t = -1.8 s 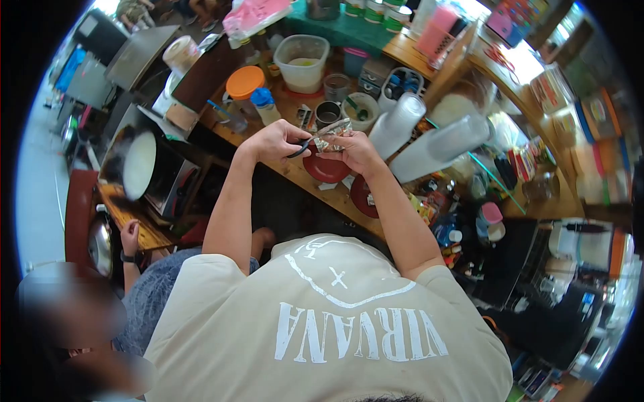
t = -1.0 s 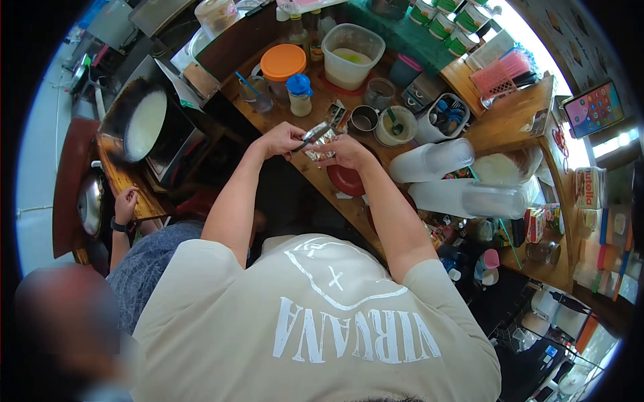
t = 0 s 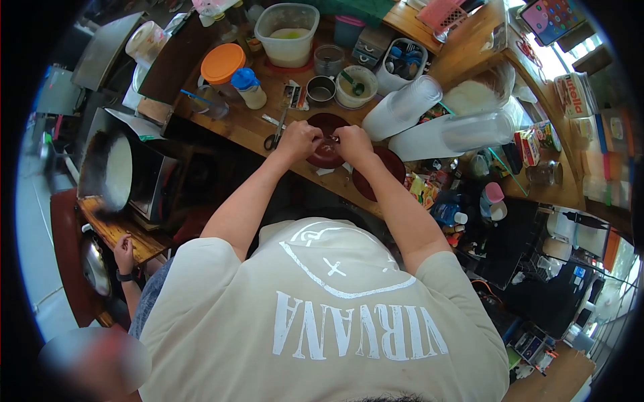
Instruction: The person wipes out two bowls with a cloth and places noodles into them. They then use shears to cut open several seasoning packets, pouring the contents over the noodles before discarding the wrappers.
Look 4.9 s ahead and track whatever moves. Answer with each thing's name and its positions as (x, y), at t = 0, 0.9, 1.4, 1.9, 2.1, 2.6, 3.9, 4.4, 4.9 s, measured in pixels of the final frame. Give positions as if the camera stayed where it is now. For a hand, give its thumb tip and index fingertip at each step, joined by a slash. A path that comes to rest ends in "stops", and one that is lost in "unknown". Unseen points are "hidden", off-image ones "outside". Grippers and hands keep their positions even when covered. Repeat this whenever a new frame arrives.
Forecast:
silver powder seasoning packet: (327, 139) (328, 139) (328, 136) (332, 134) (339, 123) (329, 133) (337, 138) (339, 139) (343, 135)
left hand: (322, 141)/(321, 137) (323, 142)/(326, 138) (321, 141)/(324, 138) (328, 141)/(328, 132) (324, 136)/(314, 128) (320, 137)/(318, 135) (290, 119)/(288, 116) (276, 141)/(274, 138) (274, 139)/(265, 131)
right hand: (337, 143)/(337, 140) (339, 141)/(334, 137) (340, 140)/(336, 135) (339, 138)/(335, 134) (330, 129)/(331, 127) (335, 137)/(335, 132) (337, 139)/(338, 133) (337, 139)/(338, 133) (353, 130)/(350, 128)

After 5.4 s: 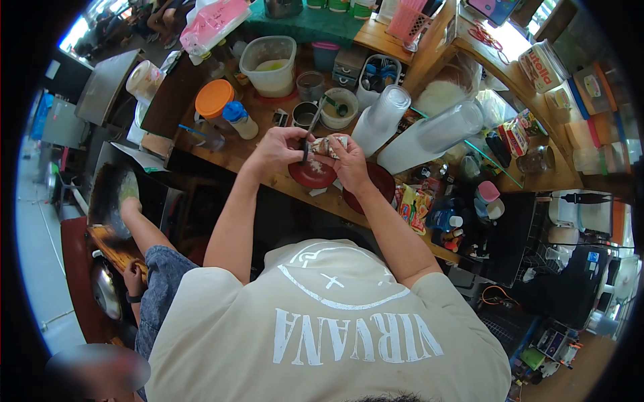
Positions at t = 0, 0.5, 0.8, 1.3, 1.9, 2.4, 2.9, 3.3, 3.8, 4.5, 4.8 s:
black-handled scissors: (309, 133) (308, 127) (304, 141) (314, 146) (298, 141) (261, 136) (250, 145) (248, 148) (268, 148) (266, 154) (266, 154)
silver powder seasoning packet: (326, 146) (328, 144) (337, 144) (343, 146) (324, 138) (280, 134) (265, 142) (273, 152) (311, 159) (312, 162) (317, 161)
left hand: (309, 154)/(313, 144) (298, 146)/(305, 127) (292, 159)/(301, 136) (296, 161)/(309, 142) (288, 158)/(298, 139) (263, 152)/(271, 137) (256, 156)/(261, 145) (259, 159)/(258, 156) (263, 159)/(262, 157) (309, 165)/(310, 161) (314, 165)/(313, 164)
right hand: (335, 138)/(330, 137) (333, 141)/(330, 139) (340, 139)/(339, 139) (342, 143)/(339, 141) (322, 137)/(320, 136) (280, 130)/(279, 131) (262, 144)/(261, 142) (271, 153)/(272, 152) (321, 164)/(321, 163) stops

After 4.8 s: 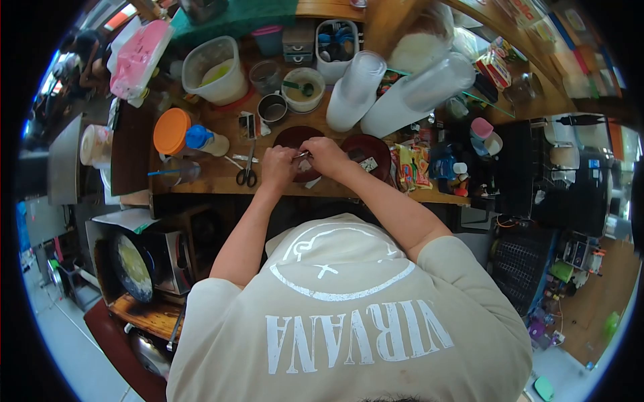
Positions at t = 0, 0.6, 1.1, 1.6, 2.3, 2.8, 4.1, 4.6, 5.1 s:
silver powder seasoning packet: (302, 155) (303, 154) (303, 155) (304, 153) (275, 142) (225, 123) stops
orange and dark brown sauce packet: (248, 125) (248, 125) (248, 125) (244, 122) (227, 154) (221, 158) (307, 94) (285, 97) (275, 89)
left hand: (300, 159)/(299, 158) (298, 162)/(292, 161) (258, 134)/(254, 135) (243, 132)/(242, 135) (223, 168)/(224, 168) (215, 163)/(215, 162) (297, 104)/(283, 112) (270, 103)/(264, 113) (265, 89)/(264, 103)
right hand: (307, 158)/(303, 152) (313, 158)/(309, 155) (311, 162)/(313, 157) (305, 160)/(311, 156) (272, 154)/(280, 146) (227, 156)/(225, 152) (312, 120)/(310, 116) (292, 120)/(287, 112) (277, 112)/(274, 102)

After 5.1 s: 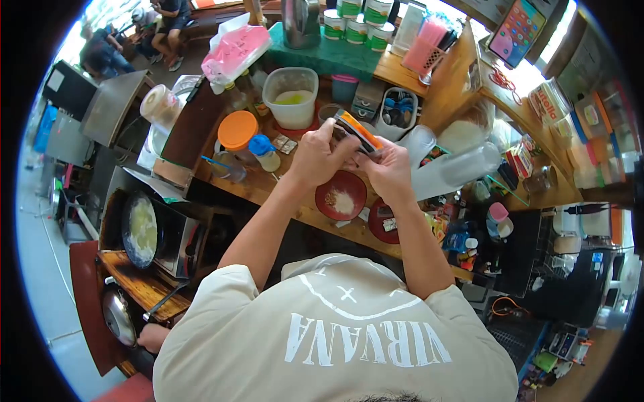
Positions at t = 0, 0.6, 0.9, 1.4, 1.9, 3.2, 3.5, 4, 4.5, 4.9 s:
black-handled scissors: hidden hidden hidden (293, 185) (296, 228) (342, 156) (341, 157) (329, 152) (300, 144) (280, 139)
orange and dark brown sauce packet: (356, 134) (348, 160) (347, 194) (362, 204) (373, 202) (390, 165) (387, 163) (369, 155) (338, 145) (313, 140)
left hand: (353, 131)/(345, 141) (339, 159)/(324, 164) (306, 181)/(305, 180) (295, 189)/(291, 188) (286, 237)/(300, 232) (308, 163)/(343, 146) (313, 161)/(342, 148) (304, 156)/(333, 143) (277, 153)/(306, 135) (264, 153)/(287, 134)
right hand: (353, 151)/(352, 143) (347, 176)/(345, 162) (340, 209)/(339, 199) (352, 212)/(354, 207) (361, 211)/(362, 202) (374, 169)/(369, 157) (371, 169)/(366, 157) (352, 163)/(348, 152) (322, 155)/(319, 146) (298, 152)/(298, 143)

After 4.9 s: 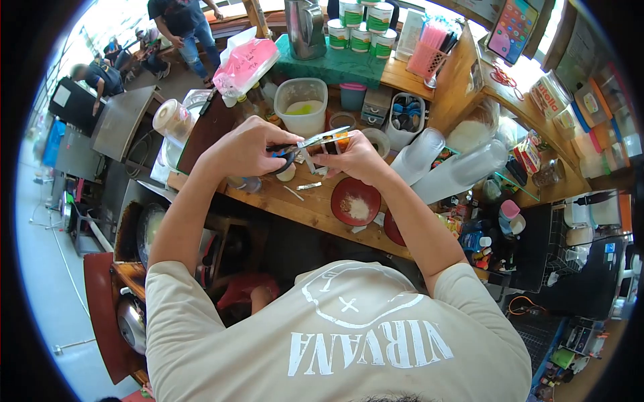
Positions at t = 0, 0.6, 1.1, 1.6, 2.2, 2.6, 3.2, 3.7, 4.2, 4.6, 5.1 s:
black-handled scissors: (298, 147) (282, 150) (287, 152) (285, 157) (309, 193) (308, 197) (307, 203) stops
orange and dark brown sauce packet: (328, 147) (310, 151) (305, 153) (307, 164) (350, 205) (352, 203) (354, 202) (357, 208) (357, 218) hidden hidden
yellow and red noodle wrappers: (449, 229) (449, 229) (449, 229) (449, 229) (449, 229) (449, 229) (449, 229) (449, 229) (449, 229) (444, 249) (443, 244)
left hand: (282, 160)/(303, 142) (270, 162)/(301, 135) (271, 166)/(301, 143) (272, 174)/(292, 150) (300, 202)/(300, 196) (300, 203)/(300, 201) (360, 210)/(351, 215) (356, 205)/(353, 210) (401, 201)/(393, 191) (445, 239)/(462, 238) (441, 245)/(454, 250)
right hand: (314, 159)/(313, 151) (298, 162)/(298, 153) (291, 166)/(291, 158) (299, 173)/(296, 169) (351, 202)/(351, 201) (354, 200)/(349, 202) (357, 201)/(352, 203) (358, 204)/(352, 206) stops

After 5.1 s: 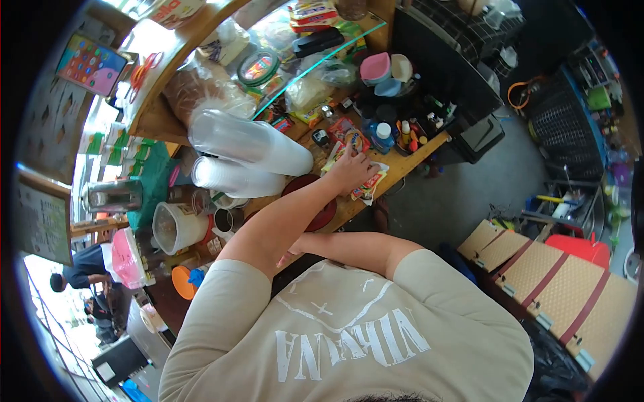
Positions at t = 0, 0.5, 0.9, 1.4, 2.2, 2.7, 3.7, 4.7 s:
orange and dark brown sauce packet: hidden hidden (276, 251) (269, 246) (268, 244) (267, 246) (267, 246) (262, 248)
yellow and red noodle wrappers: (359, 174) (316, 179) (199, 284) (178, 283) (177, 289) stops
left hand: (357, 179)/(373, 167) (324, 187)/(332, 168) (207, 315)/(178, 281) (188, 298)/(168, 281) (254, 262)/(259, 268) (260, 246)/(264, 252) (259, 243)/(265, 251) (253, 245)/(262, 250)
right hand: (260, 245)/(259, 250) (271, 256)/(269, 262) (270, 243)/(276, 250) (269, 245)/(274, 250) (264, 241)/(267, 246) (265, 241)/(267, 245) (264, 245)/(268, 249) (255, 243)/(257, 248)

